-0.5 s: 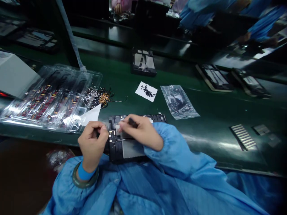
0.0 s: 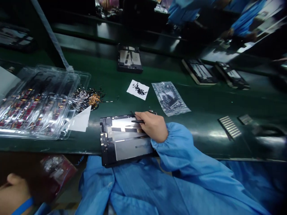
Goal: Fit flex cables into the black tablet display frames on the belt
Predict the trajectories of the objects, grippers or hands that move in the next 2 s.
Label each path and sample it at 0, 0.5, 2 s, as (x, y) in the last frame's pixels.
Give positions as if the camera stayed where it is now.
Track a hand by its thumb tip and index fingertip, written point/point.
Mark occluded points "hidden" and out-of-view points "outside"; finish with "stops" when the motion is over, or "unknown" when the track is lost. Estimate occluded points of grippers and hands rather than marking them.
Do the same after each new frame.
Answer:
right hand: (141, 118)/(134, 115) (141, 122)/(135, 121) (146, 122)/(140, 120)

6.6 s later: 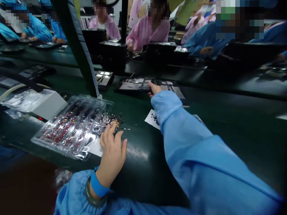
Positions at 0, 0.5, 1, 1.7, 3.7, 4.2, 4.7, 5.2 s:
black tablet display frame: (135, 85) (92, 81) stops
black tablet display frame: (173, 90) (167, 94) (158, 99) (153, 179) hidden (140, 161) (118, 204) (144, 194)
black tweezers: hidden hidden hidden (282, 188) outside outside (34, 119) (140, 132)
left hand: (123, 140)/(122, 133) (113, 148)/(118, 145) (133, 151)/(130, 134) (127, 146)/(120, 129) (116, 162)/(113, 155) (121, 159)/(124, 158) (108, 163)/(109, 159) (73, 133)/(72, 129)

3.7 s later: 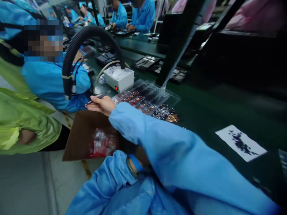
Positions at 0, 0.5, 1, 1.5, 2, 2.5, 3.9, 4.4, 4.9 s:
black tablet display frame: hidden (191, 162) (173, 174) (225, 188) (220, 186) (213, 184) (223, 196) stops
black tweezers: (96, 99) (76, 105) (135, 81) (246, 133) (256, 157) (249, 159) (209, 171) (229, 169) (254, 167)
thin black flex cable: hidden hidden hidden hidden hidden hidden (204, 152) (202, 144) (217, 157)
left hand: (164, 147)/(161, 140) (164, 148)/(168, 149) (164, 142)/(164, 140) (139, 104)/(137, 101) (133, 102)/(133, 103) unknown
right hand: (91, 98)/(91, 100) (76, 103)/(71, 102) (120, 86)/(124, 89) (233, 129)/(224, 132) (238, 148)/(228, 150) (226, 150)/(222, 153) (205, 165)/(195, 152) unknown

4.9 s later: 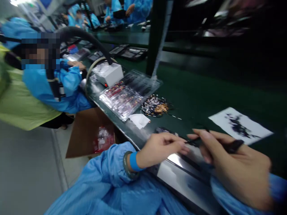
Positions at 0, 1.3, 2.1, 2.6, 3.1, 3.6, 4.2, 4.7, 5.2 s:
black tablet display frame: (186, 176) (186, 176) (200, 169) (195, 166) (192, 164) (193, 165) (191, 164) (194, 164) (196, 168)
black tweezers: (226, 148) (280, 173) (257, 172) (249, 172) (243, 173) (242, 175) (237, 173) (230, 164) hidden
thin black flex cable: (193, 141) (245, 150) (230, 153) (224, 152) (218, 152) (218, 152) (214, 152) (210, 144) (202, 143)
left hand: (188, 143)/(186, 143) (97, 122)/(97, 123) (101, 122)/(99, 121) (106, 129)/(103, 128) (116, 132)/(116, 135) (127, 137)/(124, 136) (127, 138)/(124, 138) (156, 146)/(159, 143) (191, 153)/(186, 146)
right hand: (199, 132)/(192, 132) (254, 155)/(243, 158) (238, 159)/(231, 151) (231, 160)/(224, 152) (227, 160)/(223, 154) (226, 161)/(222, 154) (223, 161)/(218, 154) (218, 153)/(208, 146) (212, 156)/(205, 147)

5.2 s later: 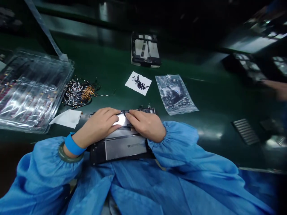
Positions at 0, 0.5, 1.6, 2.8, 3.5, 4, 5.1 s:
black tablet display frame: (124, 137) (123, 137) (123, 139) (126, 120) (79, 89) (88, 104) (128, 132)
black tweezers: hidden hidden hidden hidden (167, 137) (167, 136) (176, 139)
thin black flex cable: (124, 112) (126, 112) (131, 112) (117, 98) hidden hidden (121, 103)
black rectangular backing pad: hidden hidden hidden (136, 153) (127, 143) (130, 143) (143, 151)
left hand: (121, 126)/(117, 121) (121, 124)/(122, 119) (121, 125)/(127, 116) (110, 95)/(103, 104) (126, 100)/(112, 126) (132, 112)/(113, 127) (111, 99)/(103, 108)
right hand: (131, 119)/(127, 114) (133, 119)/(129, 116) (141, 119)/(135, 115) (163, 127)/(161, 129) (154, 138)/(152, 140) (156, 138)/(152, 140) (179, 131)/(153, 123)

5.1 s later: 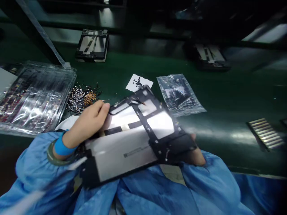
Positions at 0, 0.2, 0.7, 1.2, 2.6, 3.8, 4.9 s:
black tablet display frame: (130, 136) (127, 136) (141, 55) (115, 50) (103, 43) stops
black tweezers: (180, 143) (182, 144) (187, 62) (141, 50) (159, 93) (219, 112) (221, 118)
thin black flex cable: (121, 107) (124, 115) hidden hidden hidden hidden hidden
black rectangular backing pad: (146, 155) (142, 149) (143, 70) (115, 59) (103, 53) stops
left hand: (110, 104)/(104, 113) (113, 110)/(108, 115) (82, 106)/(87, 105) (92, 113)/(95, 111) (108, 121)/(107, 120) (183, 107)/(180, 108) (160, 55)/(146, 52)
right hand: (183, 135)/(155, 125) (170, 144)/(156, 126) (169, 60)/(170, 67) (133, 42)/(131, 56) (149, 81)/(149, 92) (211, 108)/(210, 109) (231, 114)/(218, 117)

